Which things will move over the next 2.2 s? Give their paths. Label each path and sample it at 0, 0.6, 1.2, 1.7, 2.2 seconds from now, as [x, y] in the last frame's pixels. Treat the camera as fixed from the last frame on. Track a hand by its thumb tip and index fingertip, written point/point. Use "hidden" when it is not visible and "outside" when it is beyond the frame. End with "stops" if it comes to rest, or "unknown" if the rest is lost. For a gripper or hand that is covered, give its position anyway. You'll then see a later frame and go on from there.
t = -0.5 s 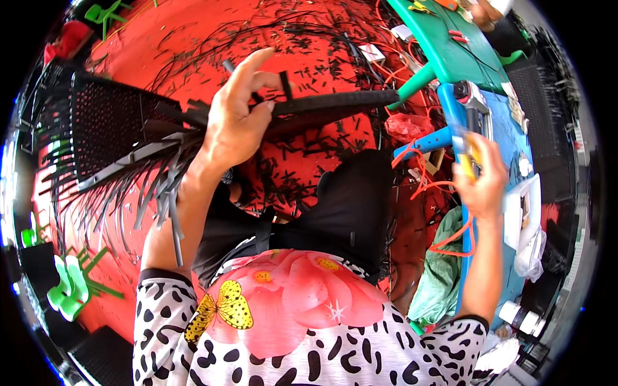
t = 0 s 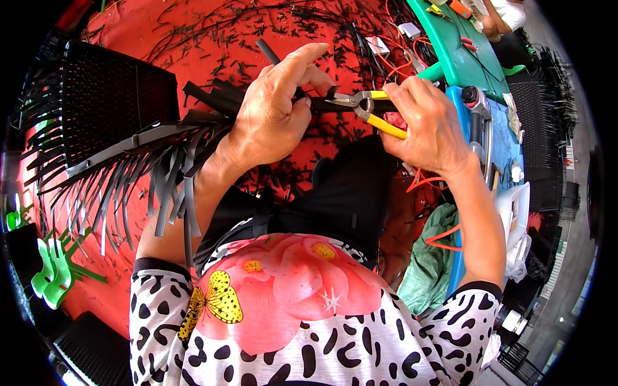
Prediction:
yellow-handled cutters: [370, 106] [431, 185] [475, 275] [475, 275] hidden
black plastic rattan strip: [271, 55] [271, 55] [306, 77] [368, 84] [342, 82]
left hand: [293, 101]/[323, 45] [322, 103]/[322, 42] [314, 108]/[306, 29] [316, 117]/[320, 105] [315, 119]/[319, 104]
right hand: [385, 127]/[392, 92] [495, 213]/[505, 217] [299, 104]/[309, 92] [362, 91]/[345, 104] [349, 92]/[344, 121]

